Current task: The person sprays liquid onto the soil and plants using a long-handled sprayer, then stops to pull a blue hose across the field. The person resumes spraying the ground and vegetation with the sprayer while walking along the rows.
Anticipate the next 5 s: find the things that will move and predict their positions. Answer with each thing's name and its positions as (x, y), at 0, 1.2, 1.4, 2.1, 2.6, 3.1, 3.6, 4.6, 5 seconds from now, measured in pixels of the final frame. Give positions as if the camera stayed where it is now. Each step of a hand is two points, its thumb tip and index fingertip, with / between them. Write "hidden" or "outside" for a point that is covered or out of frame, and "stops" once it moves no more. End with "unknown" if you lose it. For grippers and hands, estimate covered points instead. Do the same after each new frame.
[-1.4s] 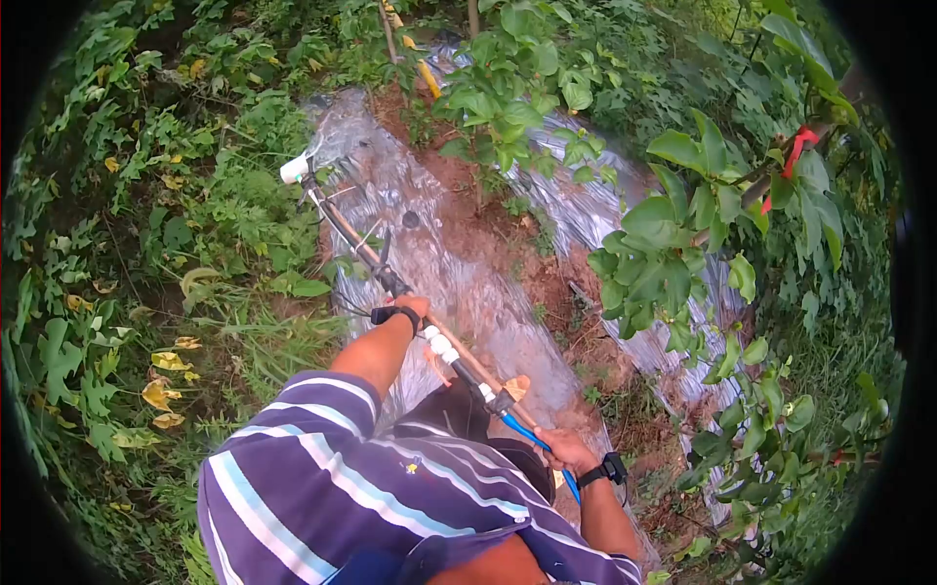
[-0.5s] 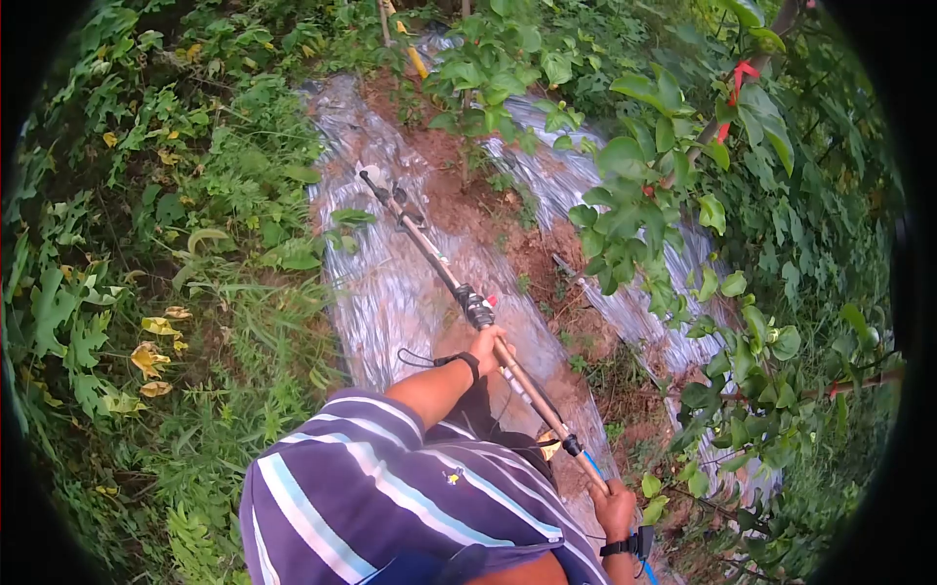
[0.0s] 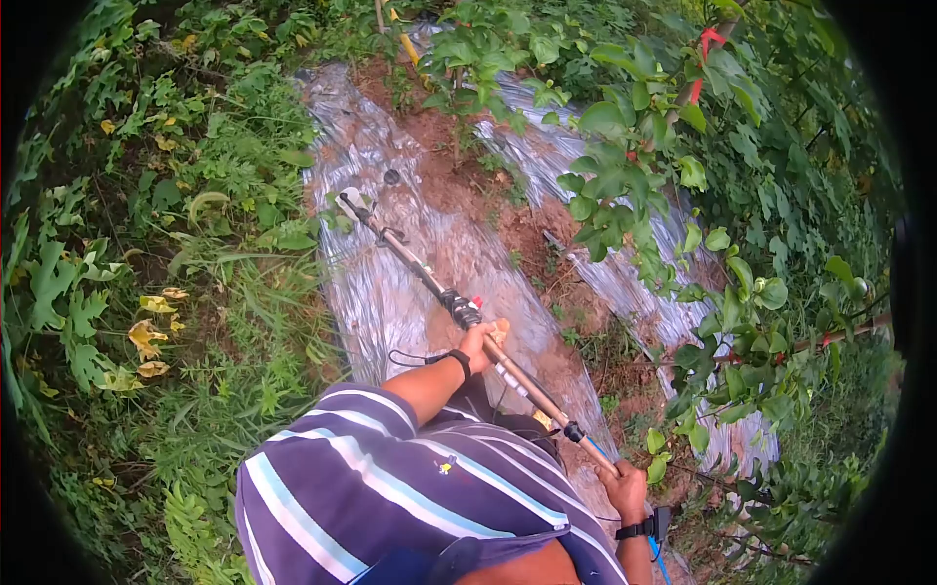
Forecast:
long-handled sprayer: (466, 314) (449, 351) (444, 335) (428, 205) (525, 323) (596, 492) (585, 577) outside outside
blue hose: (657, 557) hidden hidden (648, 486) (709, 549) outside outside outside outside
left hand: (491, 327)/(502, 328) (481, 360)/(481, 360) (476, 346)/(476, 348) (451, 230)/(446, 231) (528, 336)/(530, 343) (593, 506)/(588, 506) (571, 582)/(565, 583) outside outside
right hand: (600, 470)/(615, 477) (605, 480)/(625, 484) (599, 464)/(616, 469) (546, 347)/(544, 369) (623, 499)/(634, 507) outside outside outside outside

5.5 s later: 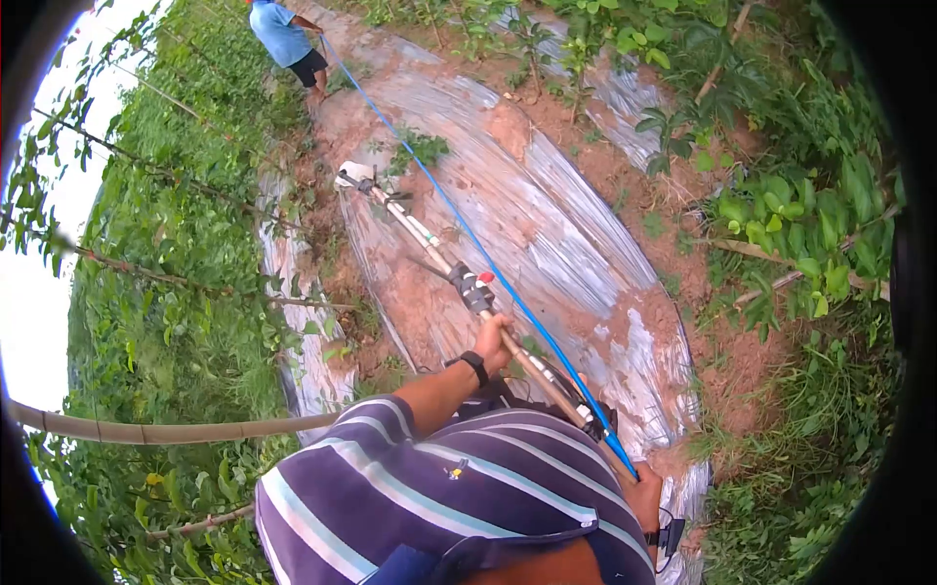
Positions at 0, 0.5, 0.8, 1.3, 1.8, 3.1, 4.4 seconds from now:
long-handled sprayer: (474, 292) (512, 300) (551, 354) (638, 437) (669, 424) (690, 415) (685, 440)
blue hose: (457, 216) (438, 229) (437, 277) (504, 354) (528, 304) (558, 314) (497, 339)
left hand: (511, 319)/(506, 322) (530, 340)/(524, 341) (553, 392)/(549, 391) (629, 470)/(624, 467) (645, 454)/(641, 451) (660, 435)/(655, 431) (671, 458)/(666, 464)
right hand: (616, 478)/(627, 472) (541, 533)/(549, 534) (509, 566)/(516, 569) outside (528, 579)/(518, 584) (556, 555)/(545, 560) (556, 558)/(544, 566)

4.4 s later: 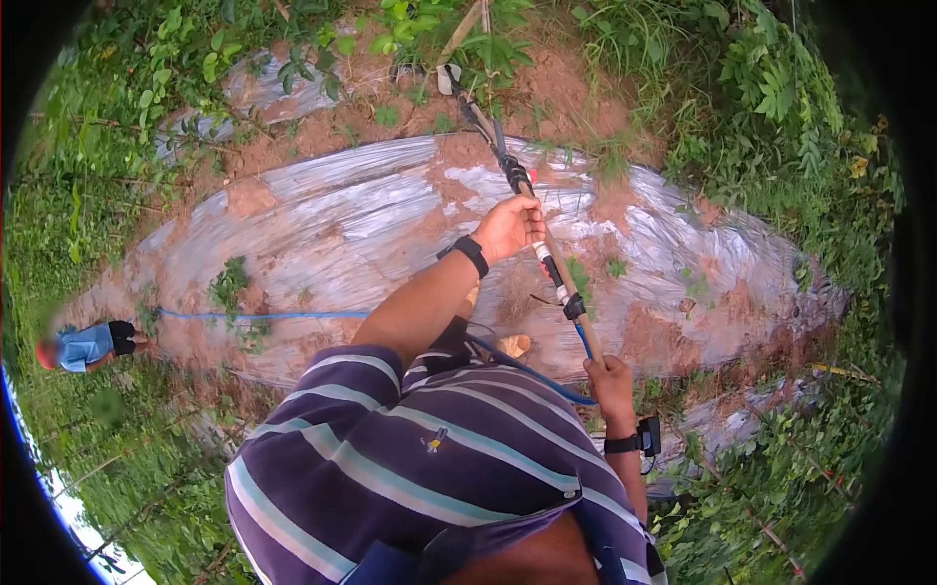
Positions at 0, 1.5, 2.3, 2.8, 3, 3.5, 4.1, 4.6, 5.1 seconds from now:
long-handled sprayer: (518, 180) (500, 183) (493, 158) (484, 176) (476, 176) (483, 159) (485, 171) stops
blue hose: (322, 314) (251, 316) (303, 232) (264, 237) (254, 240) (251, 244) (239, 245) (233, 251) (246, 247)
left hand: (533, 201)/(535, 209) outside (503, 178)/(507, 190) (504, 201)/(501, 203) (495, 200)/(490, 201) (501, 184)/(499, 191) (504, 205)/(501, 206) (502, 205)/(500, 207) (499, 196)/(498, 200)
right hand: (589, 362)/(593, 377) (573, 365)/(572, 377) (544, 359)/(541, 374) (535, 374)/(517, 382) (536, 374)/(522, 384) (529, 372)/(536, 377) (523, 371)/(531, 376) stops

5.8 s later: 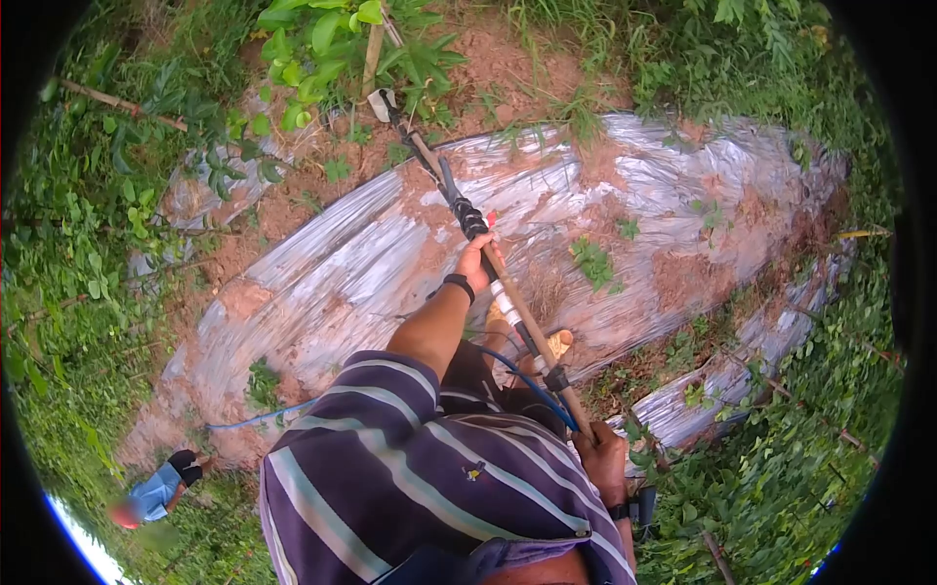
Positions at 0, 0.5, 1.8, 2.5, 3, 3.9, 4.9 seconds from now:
long-handled sprayer: (473, 224) (480, 235) (481, 228) (478, 229) (476, 230) (468, 239) (448, 342)
blue hose: (275, 412) (262, 435) (277, 418) (273, 414) (270, 412) (249, 433) (330, 433)
left hand: (490, 232)/(491, 238) (502, 244)/(498, 239) (499, 239)/(496, 247) (498, 241)/(494, 250) (496, 242)/(493, 251) (491, 254)/(484, 254) (483, 349)/(482, 351)
right hand: (581, 436)/(589, 437) (580, 429)/(578, 446) (577, 436)/(587, 438) (573, 437)/(582, 439) (569, 438)/(579, 441) (559, 440)/(562, 451) (585, 493)/(591, 487)

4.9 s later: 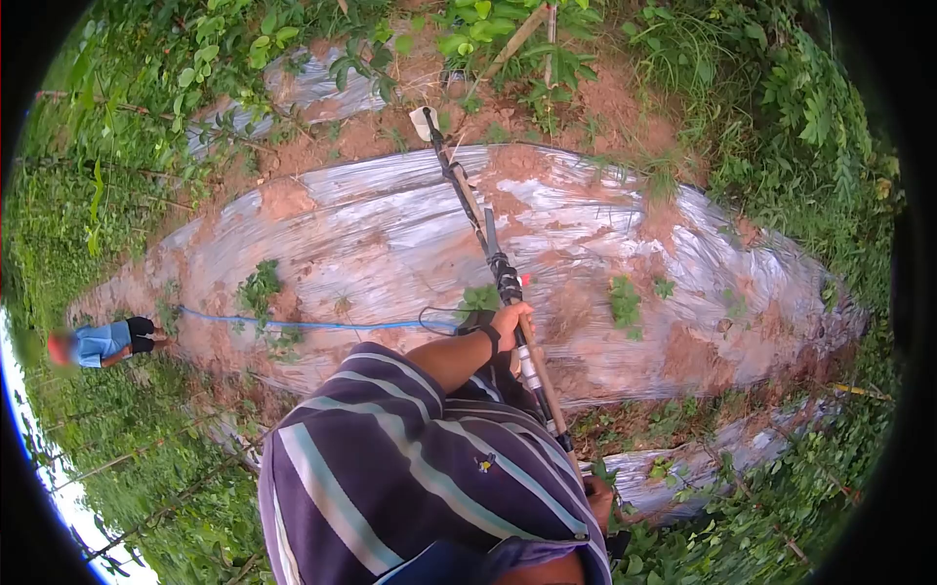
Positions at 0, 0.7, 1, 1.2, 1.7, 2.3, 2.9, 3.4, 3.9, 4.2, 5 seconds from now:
long-handled sprayer: (508, 284) (396, 210) (375, 212) (367, 211) (372, 228) (378, 234) (382, 191) (395, 209) (406, 224) (398, 214) (389, 215)
blue hose: (344, 326) (270, 300) (261, 293) (240, 299) (261, 334) (274, 342) (276, 315) (288, 308) (282, 307) (292, 314) (279, 332)
left hand: (532, 307)/(529, 310) (428, 225)/(426, 228) (412, 229)/(413, 233) (394, 232)/(403, 237) (345, 298)/(351, 300) (367, 313)/(369, 313) (389, 263)/(392, 269) (407, 269)/(410, 275) (406, 295)/(405, 300) (405, 295)/(403, 303) (385, 316)/(388, 319)
right hand: (576, 485)/(582, 482) (487, 408)/(493, 411) (438, 409)/(449, 413) (433, 405)/(443, 414) (477, 405)/(488, 411) (491, 398)/(503, 402) (522, 333)/(519, 358) (509, 364)/(493, 381) (500, 384)/(485, 398) (486, 378)/(489, 390) (492, 373)/(507, 379)

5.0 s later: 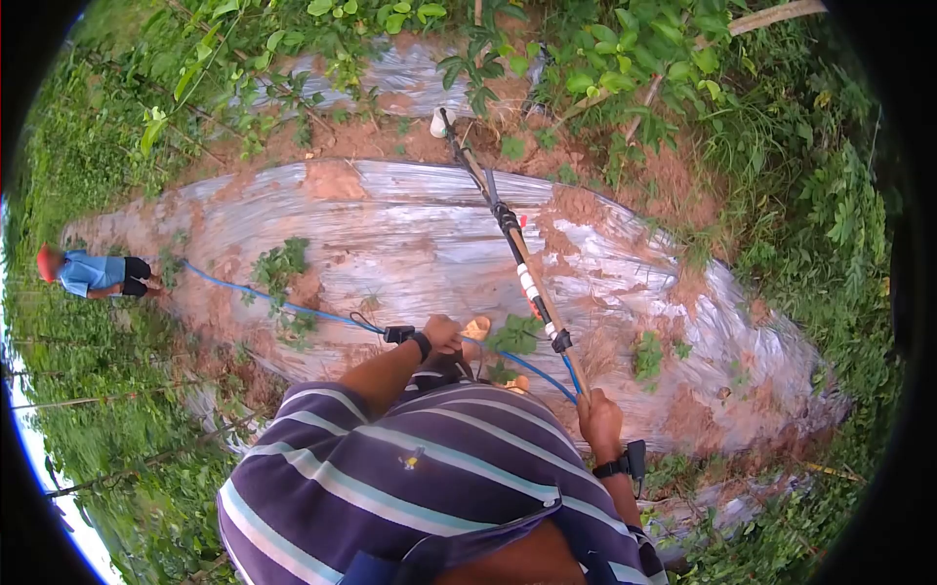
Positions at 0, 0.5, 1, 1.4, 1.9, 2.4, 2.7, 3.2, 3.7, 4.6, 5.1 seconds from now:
long-handled sprayer: (509, 227) (513, 234) (514, 231) (513, 229) (513, 230) (518, 237) (518, 242) (517, 245) (511, 236) (479, 223) (472, 209)
left hand: (460, 326)/(460, 329) (470, 319)/(468, 322) (472, 314)/(472, 317) (470, 313)/(469, 316) (466, 314)/(465, 317) (466, 317)/(463, 319) (464, 319)/(462, 322) (465, 319)/(463, 323) (461, 325)/(459, 328) (446, 299)/(446, 304) (455, 279)/(457, 284)
right hand: (581, 397)/(592, 404) (582, 399)/(593, 404) (579, 400)/(591, 404) (579, 398)/(591, 402) (579, 399)/(590, 403) (590, 390)/(586, 402) (596, 389)/(584, 402) (590, 392)/(577, 406) (573, 400)/(584, 404) (555, 404)/(564, 410) (536, 399)/(547, 407)

